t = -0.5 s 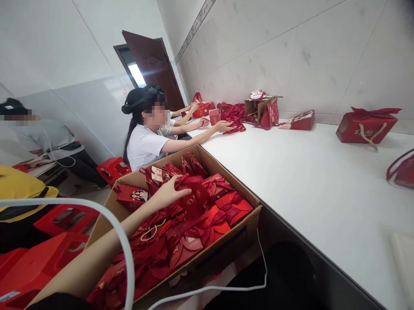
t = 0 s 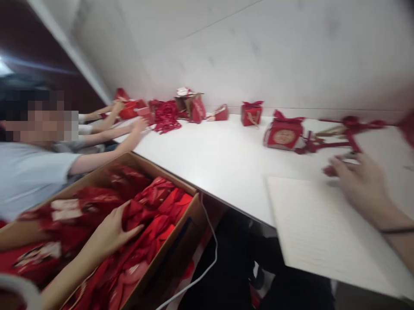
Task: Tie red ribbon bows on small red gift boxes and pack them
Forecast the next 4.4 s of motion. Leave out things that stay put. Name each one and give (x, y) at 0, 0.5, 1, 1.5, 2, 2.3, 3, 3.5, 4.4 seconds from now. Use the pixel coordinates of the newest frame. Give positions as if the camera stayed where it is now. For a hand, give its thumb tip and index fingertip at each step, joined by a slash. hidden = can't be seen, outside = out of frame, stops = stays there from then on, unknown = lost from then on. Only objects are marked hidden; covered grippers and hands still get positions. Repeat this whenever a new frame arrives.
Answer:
lined paper notebook: (330, 232) (330, 232) (305, 207) (341, 209) (323, 211) (305, 230) (309, 240) stops
black and clear pen: (346, 157) (353, 160) (328, 257) outside (349, 296) outside (317, 186) (315, 184) (341, 179)
left hand: (140, 220)/(132, 201) (216, 195)/(226, 179) (290, 219)/(297, 214) (290, 177)/(283, 147) (277, 174)/(267, 146) (285, 233)/(303, 212) (268, 251)/(309, 230) (268, 250)/(308, 230) (268, 256)/(307, 229)
right hand: (332, 157)/(340, 162) (335, 150)/(318, 160) (307, 259)/(305, 225) (325, 250)/(392, 243) (322, 259)/(310, 231) (323, 286)/(309, 243) (285, 181)/(295, 191) (285, 182)/(295, 191) (306, 166)/(315, 181)

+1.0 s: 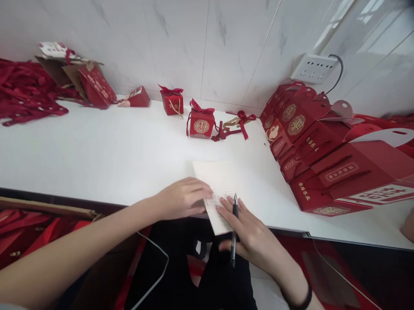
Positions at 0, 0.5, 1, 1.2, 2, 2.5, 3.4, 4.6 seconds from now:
lined paper notebook: (217, 195) (235, 192) (228, 195) (220, 214) (222, 221) (222, 221) (222, 221) (230, 203)
black and clear pen: (234, 229) (257, 290) (246, 257) (256, 259) (224, 172) (223, 170) (236, 163) (244, 162)
left hand: (208, 210)/(214, 201) (201, 172)/(196, 142) (193, 171)/(182, 141) (206, 225)/(218, 198) (197, 247)/(224, 210) (196, 246)/(223, 210) (197, 252)/(222, 210) (212, 216)/(217, 191)
right hand: (223, 239)/(219, 211) (229, 233)/(261, 205) (230, 236)/(221, 217) (233, 257)/(222, 226) (204, 173)/(211, 180) (204, 174)/(212, 180) (216, 156)/(223, 168) (242, 151)/(237, 148)

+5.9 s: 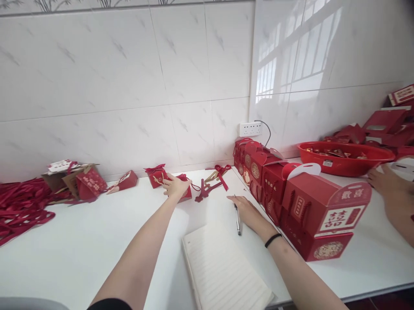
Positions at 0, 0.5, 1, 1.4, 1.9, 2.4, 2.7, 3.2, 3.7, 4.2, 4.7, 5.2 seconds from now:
red gift box with round gold emblem: (182, 189) (151, 236) (136, 288) outside (142, 309) (144, 306) (143, 309) outside outside outside outside outside
left hand: (191, 181)/(167, 174) (142, 244)/(143, 199) (97, 284)/(113, 232) (131, 286)/(139, 248) (136, 295)/(142, 288) (140, 298)/(146, 295) (142, 295)/(145, 296) (142, 297)/(143, 301) (145, 291)/(138, 306) (126, 291)/(124, 296) (120, 290)/outside (123, 294)/outside
right hand: (243, 210)/(226, 198) (242, 207)/(230, 198) (204, 302)/(199, 287) outside outside outside outside (170, 291)/outside (181, 303)/outside (154, 270)/(167, 277) (150, 275)/(175, 284) (163, 271)/(180, 280)

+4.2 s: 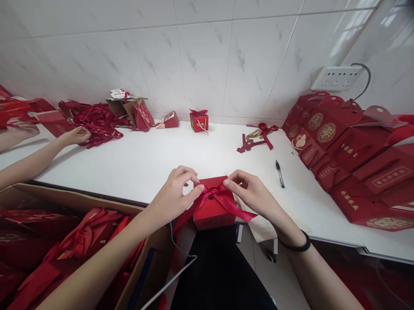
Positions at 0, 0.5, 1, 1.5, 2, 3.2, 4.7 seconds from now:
red gift box with round gold emblem: (213, 203) (214, 202) (217, 202) (216, 196) (219, 195) (219, 206) (222, 205)
left hand: (201, 185)/(198, 188) (196, 184)/(192, 197) (198, 187)/(192, 199) (199, 188)/(197, 189) (214, 194)/(214, 197) (217, 194)/(214, 198) (200, 185)/(201, 194)
right hand: (223, 179)/(228, 187) (224, 181)/(237, 193) (229, 182)/(239, 192) (202, 213)/(194, 211) (207, 221)/(198, 226) (249, 200)/(257, 211) (234, 184)/(245, 199)

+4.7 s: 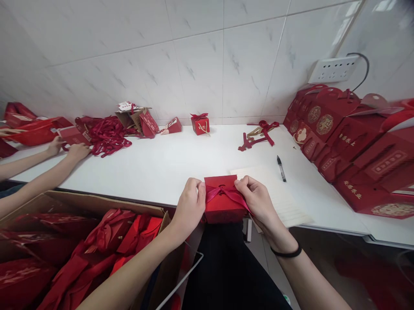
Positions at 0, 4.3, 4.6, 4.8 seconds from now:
black and clear pen: (281, 168) (322, 180) (290, 158) (266, 158)
right hand: (234, 179)/(245, 193) (303, 172)/(302, 172) (269, 147)/(269, 156) (246, 153)/(251, 160)

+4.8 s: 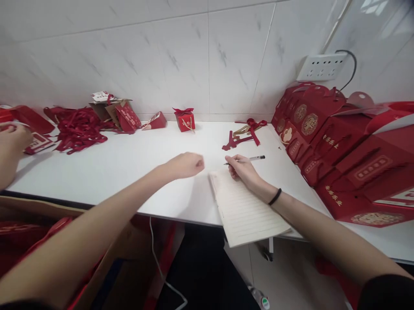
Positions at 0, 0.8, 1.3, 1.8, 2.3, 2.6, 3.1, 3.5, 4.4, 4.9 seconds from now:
small red gift box with gold cord handles: (185, 120) (185, 120) (185, 120) (185, 120) (185, 120) (185, 120) (185, 120) (184, 118) (216, 120) (225, 141)
black and clear pen: (246, 160) (234, 159) (233, 161) (233, 160) (239, 154) (261, 142) (251, 162) (240, 161) (255, 158) (255, 158)
left hand: (201, 169)/(200, 171) (215, 175)/(220, 175) (217, 175)/(220, 177) (219, 174)/(220, 177) (220, 175)/(220, 176) (221, 175)/(218, 174) (193, 140)/(188, 131) (191, 116)/(171, 110) (220, 133)/(201, 114) (216, 143)/(208, 134)
right hand: (225, 155)/(231, 162) (221, 170)/(232, 174) (222, 172)/(231, 176) (223, 172)/(232, 175) (229, 162)/(239, 169) (247, 143)/(244, 153) (231, 157)/(227, 159) (230, 160)/(226, 168) (259, 148)/(253, 142) (237, 135)/(238, 127)

